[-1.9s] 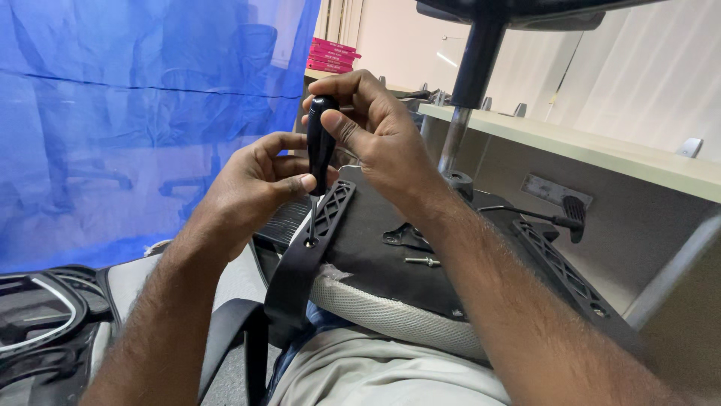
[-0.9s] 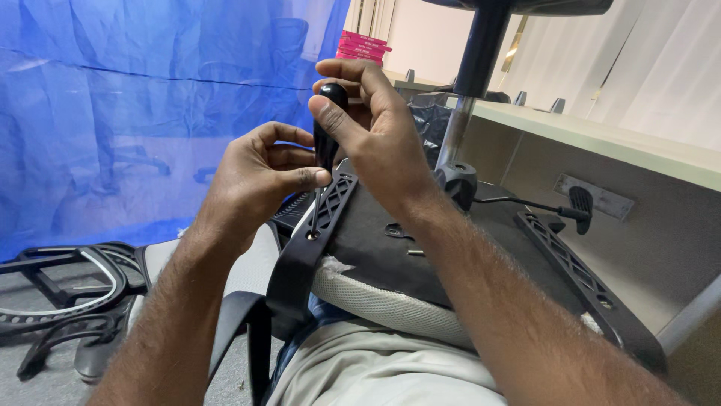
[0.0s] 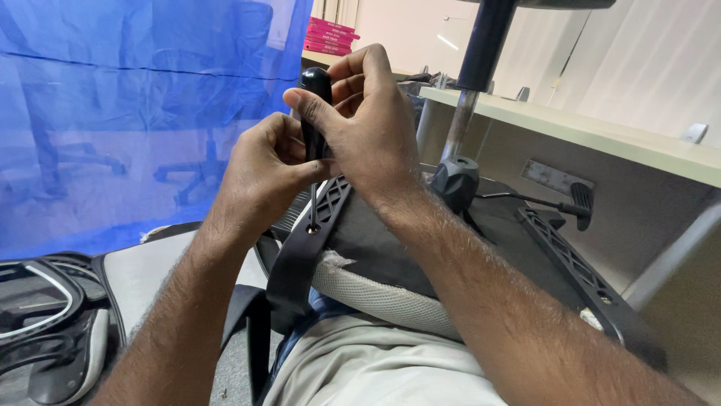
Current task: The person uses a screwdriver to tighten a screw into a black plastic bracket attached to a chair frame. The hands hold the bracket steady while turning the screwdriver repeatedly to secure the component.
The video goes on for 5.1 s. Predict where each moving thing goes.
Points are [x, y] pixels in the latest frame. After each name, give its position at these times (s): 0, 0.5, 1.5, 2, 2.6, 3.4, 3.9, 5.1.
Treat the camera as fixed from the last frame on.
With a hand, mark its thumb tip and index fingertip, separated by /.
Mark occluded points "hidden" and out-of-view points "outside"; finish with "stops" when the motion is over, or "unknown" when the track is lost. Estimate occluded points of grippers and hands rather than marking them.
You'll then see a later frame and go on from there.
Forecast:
black-handled screwdriver: [314, 144] [306, 142] [302, 134] [318, 142] [319, 146] [329, 147] stops
left hand: [335, 164]/[311, 148] [301, 156]/[318, 151] [311, 153]/[301, 146] [335, 169]/[311, 155] [329, 164]/[345, 147] [346, 168]/[345, 160] [328, 158]/[343, 148] [333, 154]/[344, 139]
right hand: [291, 101]/[334, 80] [310, 94]/[307, 79] [293, 107]/[306, 67] [301, 98]/[318, 71] [337, 96]/[314, 70] [324, 96]/[340, 78] [347, 89]/[328, 82] [322, 99]/[331, 75]

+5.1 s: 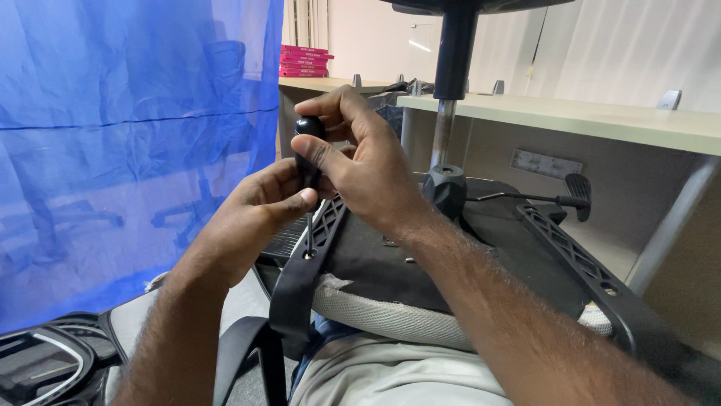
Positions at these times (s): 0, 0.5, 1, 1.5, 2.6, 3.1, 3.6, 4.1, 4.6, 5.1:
left hand: [317, 189]/[327, 171] [315, 192]/[323, 174] [331, 203]/[320, 184] [330, 197]/[309, 179] [317, 192]/[320, 185] [316, 195]/[312, 187] [324, 197]/[317, 185] [304, 183]/[315, 164] [304, 190]/[312, 165] [304, 192]/[310, 173]
right hand: [297, 141]/[303, 116] [318, 138]/[301, 119] [297, 138]/[314, 110] [299, 146]/[317, 112] [302, 146]/[300, 111] [283, 145]/[307, 113] [285, 146]/[313, 118] [295, 147]/[306, 119] [300, 146]/[292, 121] [305, 145]/[292, 120]

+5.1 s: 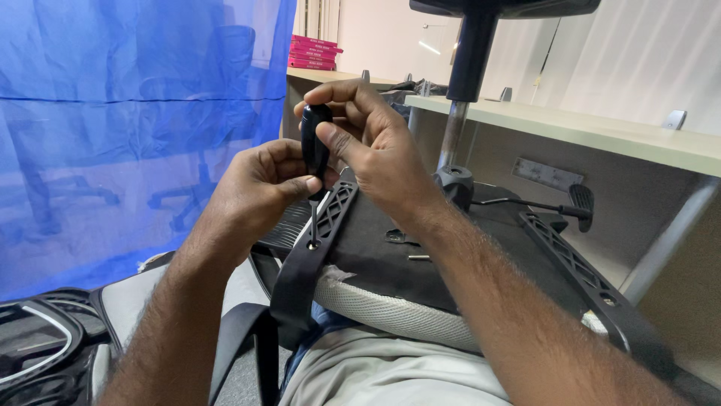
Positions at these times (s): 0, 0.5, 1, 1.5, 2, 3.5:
left hand: [318, 177]/[324, 160] [318, 171]/[320, 152] [319, 172]/[321, 152] [318, 172]/[319, 149] [325, 178]/[313, 161] [336, 182]/[319, 173]
right hand: [325, 130]/[314, 104] [295, 129]/[317, 97] [297, 130]/[318, 96] [287, 132]/[316, 94] [289, 132]/[321, 95] [303, 131]/[320, 97]

